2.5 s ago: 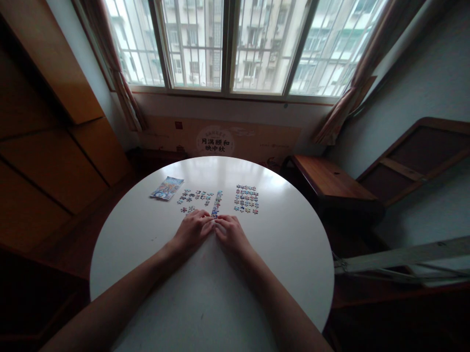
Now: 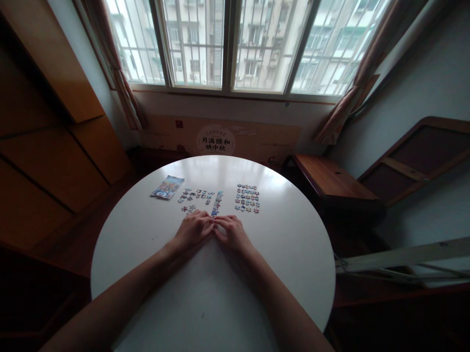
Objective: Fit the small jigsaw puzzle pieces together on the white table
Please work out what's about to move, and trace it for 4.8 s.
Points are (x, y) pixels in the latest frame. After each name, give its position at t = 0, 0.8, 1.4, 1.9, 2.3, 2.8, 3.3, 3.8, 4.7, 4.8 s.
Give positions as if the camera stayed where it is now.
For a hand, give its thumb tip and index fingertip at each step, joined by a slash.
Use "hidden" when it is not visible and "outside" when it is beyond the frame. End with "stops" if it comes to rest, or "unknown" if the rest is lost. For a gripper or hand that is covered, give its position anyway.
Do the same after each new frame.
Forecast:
left hand: (213, 225)/(215, 225) (211, 222)/(214, 218) (211, 222)/(213, 217) (211, 223)/(215, 220) (212, 223)/(214, 221) (211, 222)/(213, 219) (210, 223)/(212, 223) (208, 223)/(213, 220) (209, 222)/(212, 214) (209, 221)/(210, 213)

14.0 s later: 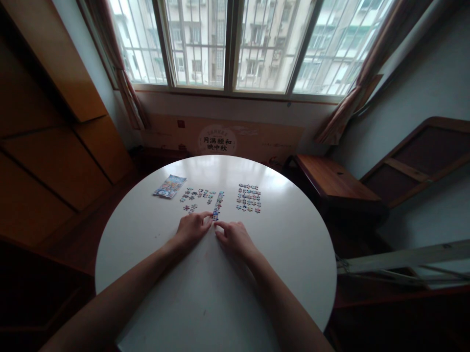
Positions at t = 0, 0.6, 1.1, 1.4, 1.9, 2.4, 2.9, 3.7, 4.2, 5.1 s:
small multicolored jigsaw piece: (201, 191) (201, 191) (201, 191) (201, 191) (201, 191) (201, 191) hidden hidden hidden (211, 219)
left hand: (211, 221)/(212, 214) (211, 220)/(212, 214) (211, 219)/(212, 214) (211, 219)/(213, 214) (212, 218)/(212, 211) (202, 187)/(199, 183) (203, 189)/(200, 190) (199, 189)/(201, 189) (199, 187)/(202, 186) (208, 219)/(212, 219)
right hand: (218, 232)/(213, 224) (219, 227)/(219, 231) (219, 229)/(219, 233) (219, 230)/(219, 232) (219, 229)/(219, 232) (219, 229)/(219, 234) (218, 230)/(219, 234) (219, 230)/(218, 233) (219, 230)/(218, 232) (219, 229)/(216, 228)

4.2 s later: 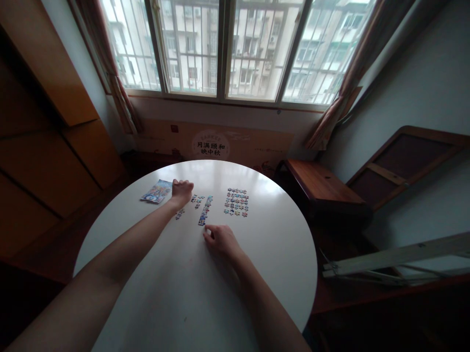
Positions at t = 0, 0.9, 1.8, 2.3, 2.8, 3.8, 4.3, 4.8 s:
left hand: (188, 192)/(191, 190) (196, 224)/(200, 224) (197, 228)/(201, 228) (200, 233)/(202, 234) (199, 234)/(202, 235) (201, 234)/(204, 231) stops

